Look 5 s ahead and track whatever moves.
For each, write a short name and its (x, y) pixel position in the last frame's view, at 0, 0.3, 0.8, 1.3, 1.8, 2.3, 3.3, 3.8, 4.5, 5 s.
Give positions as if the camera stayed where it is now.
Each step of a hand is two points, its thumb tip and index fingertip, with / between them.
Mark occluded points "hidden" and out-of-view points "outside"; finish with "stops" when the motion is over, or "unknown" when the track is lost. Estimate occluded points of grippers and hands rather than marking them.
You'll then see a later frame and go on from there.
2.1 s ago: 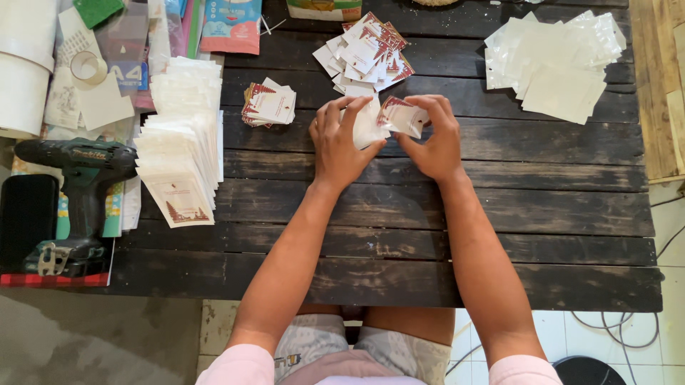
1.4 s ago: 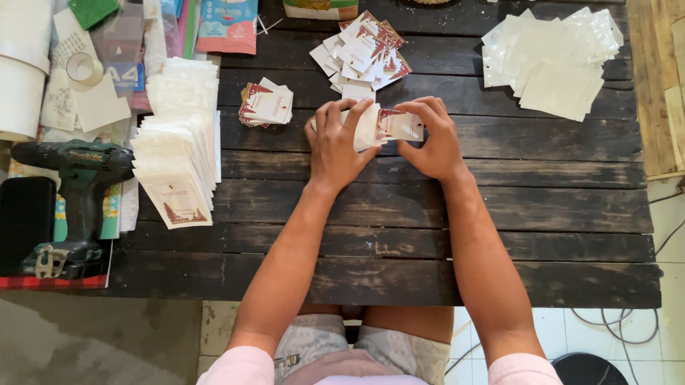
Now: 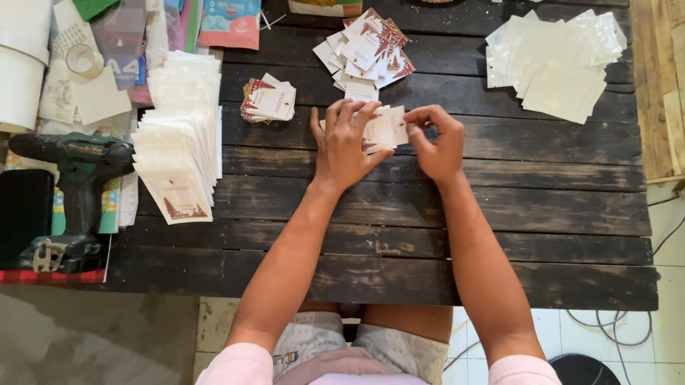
white card with red trees: (383, 129) (375, 132) (372, 131) (374, 133) (378, 133) (377, 132) (383, 160) (384, 160) (383, 154) (382, 153)
translucent white plastic pouch: (366, 132) (369, 133) (368, 131) (372, 130) (380, 128) (379, 128) (384, 152) (385, 151) (383, 145) (383, 145)
left hand: (388, 156)/(378, 104) (387, 154)/(380, 106) (387, 152)/(378, 104) (383, 149)/(380, 105) (394, 154)/(373, 100) (390, 148)/(372, 106) (380, 129)/(378, 125) (383, 128)/(378, 134) (364, 118)/(375, 126) (368, 120)/(376, 124)
right hand: (410, 125)/(405, 118) (396, 131)/(393, 115) (387, 140)/(384, 124) (376, 146)/(378, 134) (398, 123)/(392, 120) (386, 135)/(388, 127) (393, 126)/(395, 119) (391, 128)/(395, 124) (406, 116)/(396, 121) (400, 119)/(402, 119)

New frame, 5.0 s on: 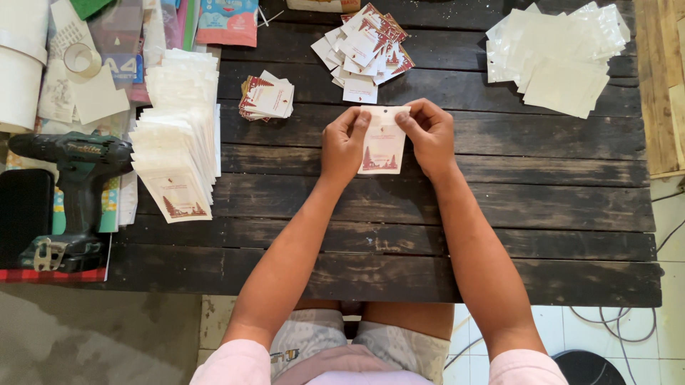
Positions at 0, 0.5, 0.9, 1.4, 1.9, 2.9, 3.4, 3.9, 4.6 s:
white card with red trees: (381, 149) (369, 142) (196, 198) (125, 218) (168, 189) (172, 151) (170, 148) (168, 158) (186, 199)
translucent white plastic pouch: (382, 140) (369, 137) (200, 197) (124, 216) (166, 186) (169, 147) (168, 145) (166, 153) (183, 191)
left hand: (366, 115)/(374, 119) (388, 147)/(339, 100) (241, 195)/(145, 181) (152, 218)/(51, 215) (205, 192)/(107, 183) (200, 155)/(151, 143) (197, 146)/(149, 132) (196, 157)/(145, 141) (325, 190)/(308, 150)
right hand: (399, 114)/(401, 114) (378, 129)/(383, 125) (393, 114)/(383, 114) (400, 117)/(387, 118) (397, 116)/(386, 115) (392, 118)/(381, 118) (391, 121)/(379, 119) (392, 120)/(379, 119) (491, 88)/(496, 83)

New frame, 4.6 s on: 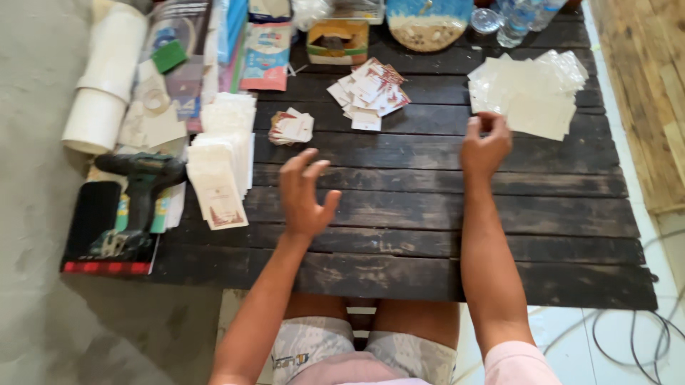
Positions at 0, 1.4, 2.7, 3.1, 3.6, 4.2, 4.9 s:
translucent white plastic pouch: (538, 114) (516, 109) (382, 155) (378, 151) (379, 156) (380, 152) (378, 162)
white card with red trees: (366, 120) (366, 120) (366, 120) (366, 120) (381, 131) (397, 137) (402, 141)
left hand: (338, 191)/(325, 161) (395, 158)/(393, 142) (395, 169)/(386, 130) (389, 166)/(373, 127) (391, 172)/(377, 135) (398, 170)/(382, 132) (391, 177)/(385, 146)
right hand: (476, 119)/(480, 115) (533, 122)/(532, 117) (395, 143)/(392, 143) (399, 138)/(399, 134) (394, 153)/(390, 123) (405, 143)/(407, 126) (406, 150)/(409, 113)

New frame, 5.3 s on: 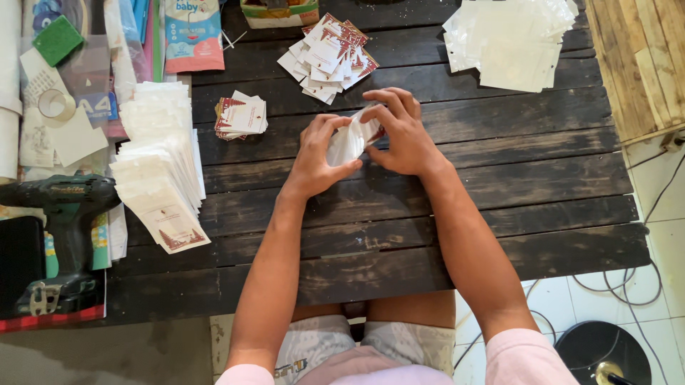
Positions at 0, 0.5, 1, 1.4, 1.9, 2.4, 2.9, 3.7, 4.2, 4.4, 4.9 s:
translucent white plastic pouch: (346, 143) (324, 127) (336, 132) stops
white card with red trees: (370, 127) (369, 114) (371, 112) (370, 116) (370, 115) (368, 120) (370, 116) (365, 131) (363, 127) (372, 131) (376, 114)
left hand: (364, 167)/(352, 123) (350, 142)/(320, 99) (352, 152)/(336, 106) (350, 150)/(333, 103) (348, 150)/(332, 100) (345, 151)/(332, 103) (344, 152)/(330, 103) (345, 156)/(342, 109) (345, 154)/(334, 105) stops
right hand: (369, 151)/(364, 122) (366, 135)/(371, 97) (367, 128)/(372, 90) (365, 131)/(369, 95) (364, 130)/(369, 93) (364, 135)/(364, 99) (369, 131)/(366, 97) (360, 147)/(358, 114) (355, 146)/(359, 107) (379, 121)/(381, 113) (387, 112)/(389, 90)

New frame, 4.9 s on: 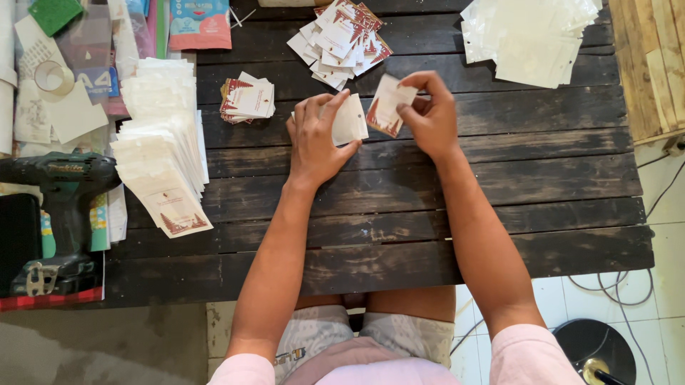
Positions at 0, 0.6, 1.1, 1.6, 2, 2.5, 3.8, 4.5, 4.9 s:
white card with red trees: (391, 105) (378, 104) (378, 104) (379, 112) (379, 113) (383, 88) (387, 103) (376, 122) (378, 124)
left hand: (355, 144)/(346, 92) (359, 142)/(346, 94) (359, 146)/(346, 94) (358, 150)/(350, 100) (356, 149)/(350, 102) (369, 147)/(357, 102) (357, 141)/(345, 94) (355, 151)/(353, 99) (358, 154)/(355, 103)
right hand: (402, 104)/(405, 80) (385, 107)/(409, 100) (389, 107)/(410, 98) (385, 121)/(390, 80) (388, 133)/(380, 95) (386, 116)/(395, 73) (384, 120)/(388, 83) (379, 140)/(370, 107) (380, 142)/(370, 111)

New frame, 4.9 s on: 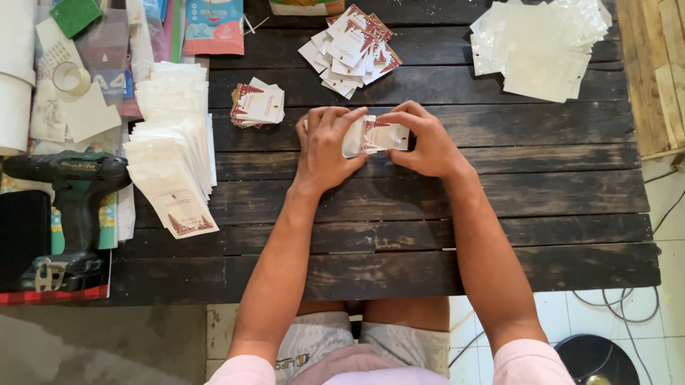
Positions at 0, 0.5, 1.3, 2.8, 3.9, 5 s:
translucent white plastic pouch: (352, 136) (356, 138) (357, 140) (365, 136) (377, 141) (367, 143)
white card with red trees: (385, 134) (391, 135) (388, 136) (367, 137) (379, 151) (367, 152)
left hand: (364, 162)/(363, 112) (367, 162)/(366, 113) (370, 167)/(364, 111) (381, 161)/(371, 112) (368, 131)/(363, 126) (356, 117)/(356, 120)
right hand: (387, 151)/(378, 120) (396, 153)/(382, 123) (392, 156)/(377, 113) (392, 149)/(372, 141) (382, 117)/(385, 120) (380, 118)/(382, 120)

